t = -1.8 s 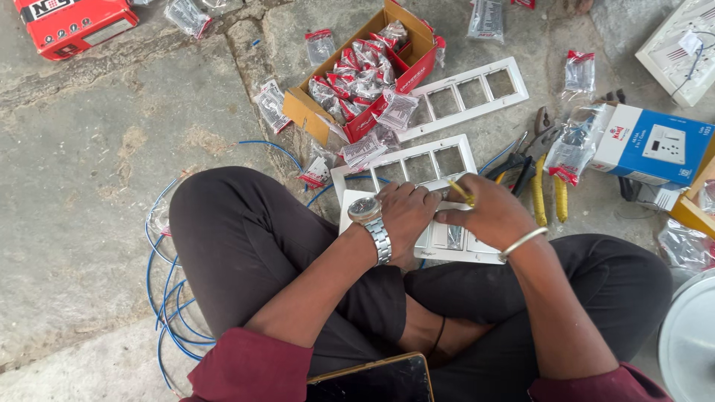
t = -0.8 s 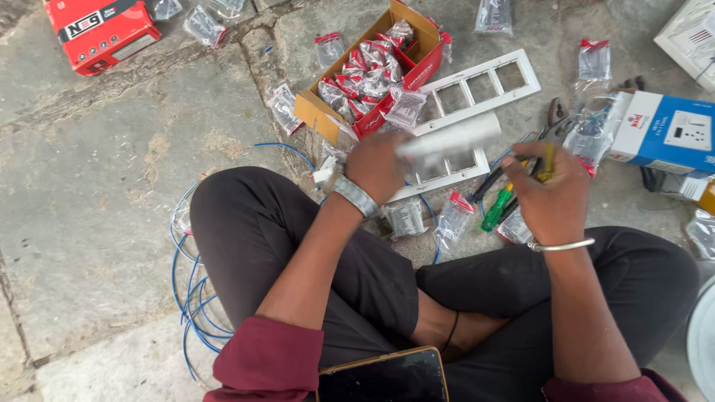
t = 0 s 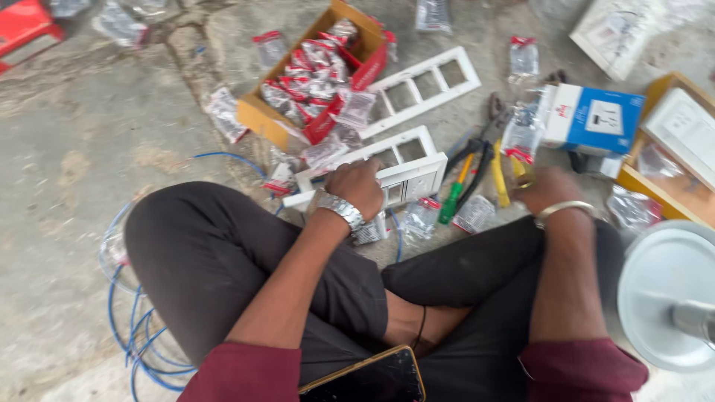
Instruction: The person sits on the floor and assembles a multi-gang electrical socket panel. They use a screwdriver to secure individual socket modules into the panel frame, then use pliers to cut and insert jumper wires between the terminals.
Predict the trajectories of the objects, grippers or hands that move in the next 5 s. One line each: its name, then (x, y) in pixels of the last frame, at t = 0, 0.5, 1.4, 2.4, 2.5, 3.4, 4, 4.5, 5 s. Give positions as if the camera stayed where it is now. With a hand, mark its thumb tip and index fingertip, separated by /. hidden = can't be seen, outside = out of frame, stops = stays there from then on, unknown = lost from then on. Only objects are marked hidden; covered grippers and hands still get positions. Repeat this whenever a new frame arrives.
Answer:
yellow tester screwdriver: (521, 179) (490, 175) (457, 164) (449, 165) (450, 165) (476, 160) (463, 163) (457, 165) (463, 158)
white switch module: (475, 213) (483, 191) (412, 182) (406, 175) (405, 171) (413, 151) (411, 145) (416, 160) (420, 155)
clear plastic switch wrapper: (475, 213) (483, 191) (413, 179) (409, 172) (408, 168) (415, 149) (414, 141) (415, 154) (411, 150)
left hand: (373, 183)/(376, 170) (379, 178)/(373, 158) (407, 163)/(409, 161) (420, 189)/(418, 151) (419, 181)/(414, 150) (402, 164)/(396, 141) (404, 163)/(390, 144) (397, 159)/(386, 157) (389, 154)/(386, 152)
right hand: (509, 192)/(517, 184) (473, 205)/(494, 160) (436, 168)/(429, 171) (421, 172)/(426, 160) (421, 171)/(423, 162) (451, 164)/(450, 155) (440, 164)/(433, 156) (427, 170)/(419, 166) (436, 163)/(430, 151)

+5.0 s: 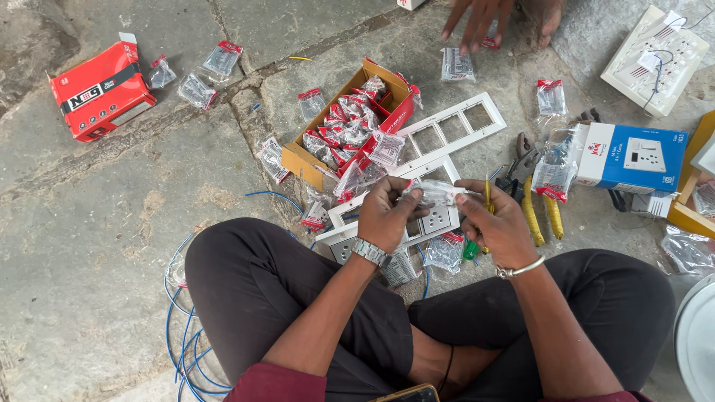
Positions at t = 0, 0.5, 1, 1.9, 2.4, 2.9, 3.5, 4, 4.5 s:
white multi-gang socket panel: (407, 230) (407, 230) (410, 217) (439, 264) (441, 263) (443, 264) (447, 262) (486, 213) (445, 159)
yellow tester screwdriver: (488, 197) (523, 190) (518, 199) (492, 244) (491, 241) (484, 231) (548, 229) (621, 248) (520, 214)
white switch module: (440, 194) (478, 185) (470, 206) (476, 262) (479, 262) (479, 263) (476, 262) (492, 217) (442, 169)
clear plastic switch wrapper: (425, 192) (386, 189) (359, 226) stops
left hand: (416, 191)/(413, 189) (399, 190)/(380, 164) (423, 204)/(420, 192) (480, 235)/(482, 235) (474, 232)/(463, 236) (476, 231)/(461, 234) (480, 256)/(474, 231) (427, 156)/(398, 137) (437, 186)/(451, 172)
right hand: (460, 201)/(456, 189) (493, 187)/(489, 176) (485, 203)/(481, 192) (479, 258)/(475, 246) (477, 256)/(485, 248) (474, 251)/(483, 246) (524, 230)/(525, 232) (550, 234)/(560, 236) (507, 237)/(514, 225)

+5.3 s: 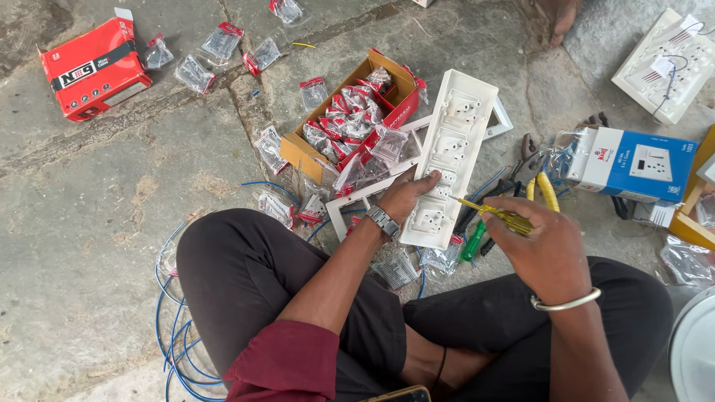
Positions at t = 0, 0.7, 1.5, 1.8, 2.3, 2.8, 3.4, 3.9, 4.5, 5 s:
white multi-gang socket panel: (449, 159) (453, 168) (450, 173) (447, 173) (454, 175) (456, 179) (452, 186) (448, 187) (448, 189) (445, 197)
yellow tester screwdriver: (495, 213) (483, 219) (484, 220) (500, 212) (504, 209) (492, 212) (493, 218) (488, 217) (494, 218) (525, 204)
white switch module: (445, 178) (447, 187) (445, 190) (443, 190) (450, 193) (452, 195) (447, 201) (445, 202) (445, 205) (446, 195)
left hand: (437, 174)/(444, 174) (444, 184)/(442, 175) (443, 187)/(446, 182) (440, 182)/(444, 177) (444, 186)/(447, 186) (446, 193)/(445, 190) (444, 198)/(443, 193) (443, 198)/(442, 194) (442, 197)/(443, 197) (435, 186)/(447, 195)
right hand: (488, 220)/(491, 204) (479, 217)/(486, 215) (480, 217)/(496, 210) (495, 215)/(498, 207) (501, 207)/(502, 202) (491, 213)/(498, 206) (488, 212)/(498, 211) (489, 213)/(492, 205) (490, 223)/(496, 213) (527, 213)/(532, 206)

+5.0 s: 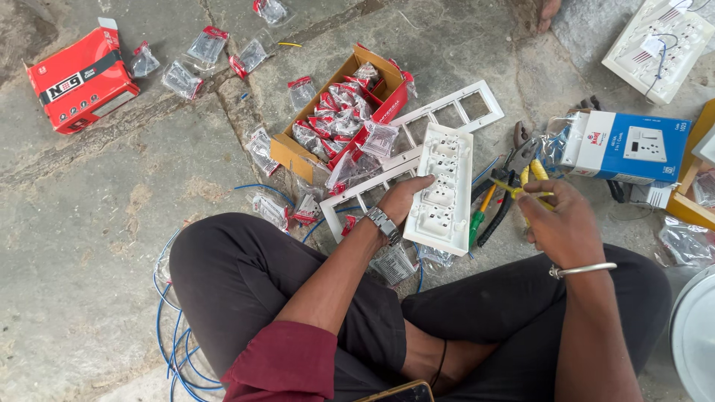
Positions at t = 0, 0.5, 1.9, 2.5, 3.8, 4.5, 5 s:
white multi-gang socket panel: (440, 190) (437, 200) (454, 198) stops
yellow tester screwdriver: (518, 192) (499, 214) (512, 230) stops
white switch module: (440, 188) (433, 209) (452, 214) stops
black-handled wire cutter pliers: (508, 175) (508, 175) (566, 158) (583, 199) (644, 206) (625, 198) (621, 191)
long blue wire: (421, 275) (421, 275) (421, 275) (414, 264) (455, 242) (439, 236) (451, 231)
left hand: (429, 179)/(443, 188) (422, 209)/(409, 199) (386, 216)/(382, 211) (395, 232)/(393, 229) (444, 244)/(457, 231) (432, 232)/(428, 224) (446, 230)/(441, 227)
right hand: (522, 201)/(528, 194) (496, 229)/(519, 211) (560, 156)/(555, 165) (559, 174)/(519, 159) (583, 176)/(571, 166) (572, 174)/(563, 163) (566, 173)/(553, 162)

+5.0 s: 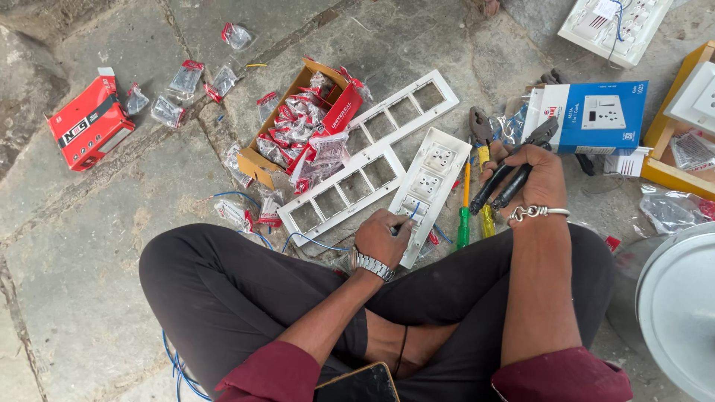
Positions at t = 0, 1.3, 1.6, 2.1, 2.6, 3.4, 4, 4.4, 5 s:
black-handled wire cutter pliers: (515, 168) (512, 167) (474, 161) (380, 205) (370, 191) (361, 183) (375, 174) (407, 177) (476, 159)
long blue wire: (402, 223) (405, 223) (354, 189) (330, 165) (345, 168) (335, 169) (360, 181) (377, 188) (330, 171)
left hand: (410, 224)/(408, 221) (412, 223)/(409, 222) (369, 184)/(365, 184) (338, 166)/(336, 166) (343, 176)/(343, 175) (332, 170)/(334, 174) (390, 207)/(359, 197) (396, 192)/(360, 198) (332, 170)/(340, 177)
right hand: (512, 156)/(504, 146) (510, 159)/(506, 151) (461, 174)/(457, 159) (394, 236)/(379, 207) (385, 230)/(387, 206) (383, 218)/(382, 180) (396, 197)/(398, 178) (415, 180)/(419, 174) (460, 159)/(495, 122)

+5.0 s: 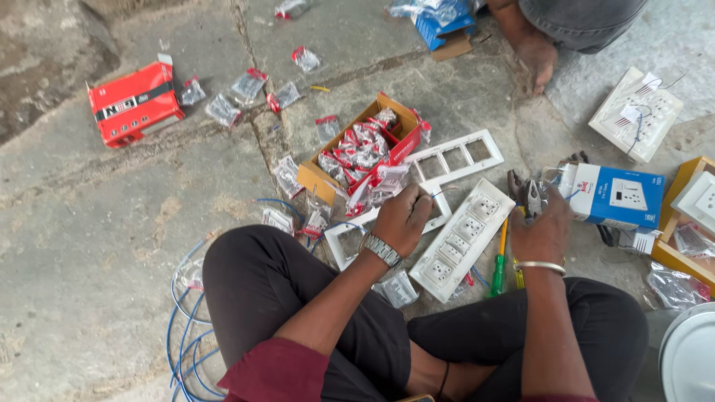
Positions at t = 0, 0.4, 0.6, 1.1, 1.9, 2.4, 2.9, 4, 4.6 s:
black-handled wire cutter pliers: (534, 210) (537, 226) stops
long blue wire: (425, 197) (434, 206) (444, 214) (434, 210) (428, 216) (431, 215) (413, 202) (419, 216) (428, 222)
left hand: (426, 196)/(424, 204) (437, 208)/(429, 214) (442, 219)/(439, 222) (425, 207)/(428, 207) (424, 220)/(424, 220) (419, 215)/(423, 212) (412, 206)/(408, 202) (417, 220)/(415, 219) (424, 225)/(422, 222)
right hand: (514, 207)/(552, 183) (460, 214)/(457, 197) (468, 214)/(464, 208) (455, 218)/(457, 213) (445, 226)/(455, 197) (449, 222)/(451, 220) (444, 232)/(443, 205) (478, 209)/(484, 193) (448, 221)/(447, 216)

